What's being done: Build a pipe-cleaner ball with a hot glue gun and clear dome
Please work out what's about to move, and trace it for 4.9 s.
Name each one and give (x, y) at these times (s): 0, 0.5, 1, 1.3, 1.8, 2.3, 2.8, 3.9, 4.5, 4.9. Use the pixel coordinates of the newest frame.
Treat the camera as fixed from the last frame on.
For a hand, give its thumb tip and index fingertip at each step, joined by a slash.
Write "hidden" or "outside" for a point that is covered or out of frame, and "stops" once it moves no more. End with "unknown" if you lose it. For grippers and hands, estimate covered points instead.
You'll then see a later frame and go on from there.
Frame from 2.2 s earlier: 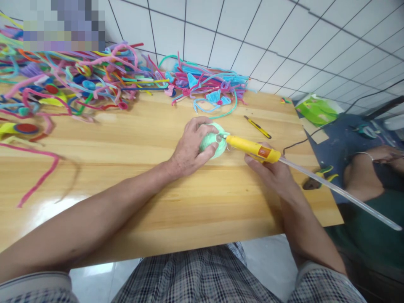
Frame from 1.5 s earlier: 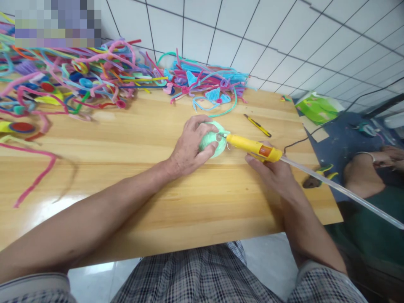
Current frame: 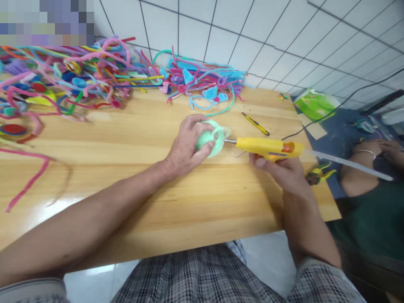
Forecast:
yellow hot glue gun: (270, 148) (302, 120) (290, 129) stops
left hand: (211, 142)/(213, 131) (211, 143)/(212, 128) (214, 144)/(212, 128) (215, 148)/(216, 131) (216, 150)/(218, 134) (214, 149)/(219, 140) (213, 146)/(217, 138) (213, 145)/(216, 137) (213, 146)/(214, 136) (210, 141)/(212, 139)
right hand: (254, 159)/(252, 159) (287, 125)/(287, 126) (275, 146)/(283, 144) (226, 148)/(221, 135) (221, 137)/(225, 139) (220, 136)/(224, 136) (224, 145)/(222, 141) (220, 143)/(219, 144) (220, 143)/(216, 141) (219, 145)/(215, 143)

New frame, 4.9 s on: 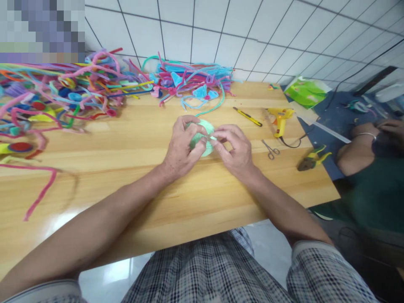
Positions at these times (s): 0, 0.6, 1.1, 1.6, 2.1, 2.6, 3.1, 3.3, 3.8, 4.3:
left hand: (203, 138)/(205, 135) (206, 138)/(204, 128) (204, 136)/(201, 130) (204, 136)/(201, 130) (204, 136)/(200, 131) (204, 136)/(200, 131) (204, 135)/(199, 132) (204, 135)/(200, 131) (204, 135)/(199, 132) (203, 136)/(200, 127)

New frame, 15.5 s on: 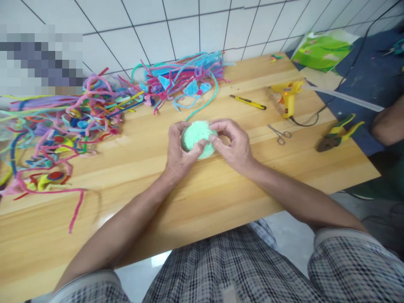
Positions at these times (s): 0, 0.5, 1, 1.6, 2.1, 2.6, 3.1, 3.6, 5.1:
mint green pipe-cleaner ball: (199, 140) (201, 138) (200, 140) (194, 139) (195, 140) (194, 139) (190, 140) (193, 139) (194, 139)
left hand: (206, 141)/(189, 126) (206, 139)/(190, 125) (205, 139)/(194, 123) (198, 135)/(188, 119) (198, 140)/(187, 125) (195, 139)/(184, 125) (191, 138)/(178, 127) (196, 140)/(185, 124) (198, 137)/(190, 122)
right hand: (208, 136)/(209, 131) (208, 137)/(209, 129) (205, 138)/(206, 131) (210, 134)/(206, 122) (222, 123)/(220, 131) (225, 116)/(227, 124) (208, 142)/(205, 132) (205, 148)/(200, 140) (202, 148)/(201, 140)

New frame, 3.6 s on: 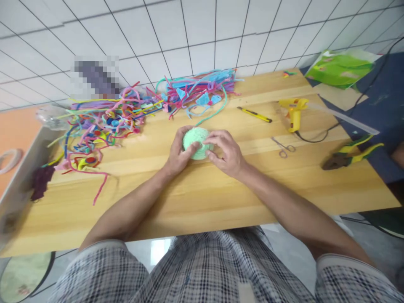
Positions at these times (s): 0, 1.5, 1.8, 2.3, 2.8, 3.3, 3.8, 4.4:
mint green pipe-cleaner ball: (197, 143) (198, 143) (198, 143) (198, 143) (199, 142) (200, 143) (194, 136) (191, 133)
yellow hot glue gun: (294, 110) (294, 110) (294, 110) (294, 110) (294, 110) (294, 110) (266, 123) (224, 141)
left hand: (199, 144)/(193, 130) (201, 142)/(196, 129) (200, 142)/(196, 129) (198, 141)/(196, 128) (200, 146)/(196, 127) (202, 144)/(195, 128) (198, 138)/(189, 122) (193, 136)/(184, 121)
right hand: (205, 152)/(201, 145) (204, 152)/(203, 145) (204, 152)/(202, 146) (204, 151)/(201, 146) (204, 150)/(201, 145) (257, 121)/(263, 117) unknown

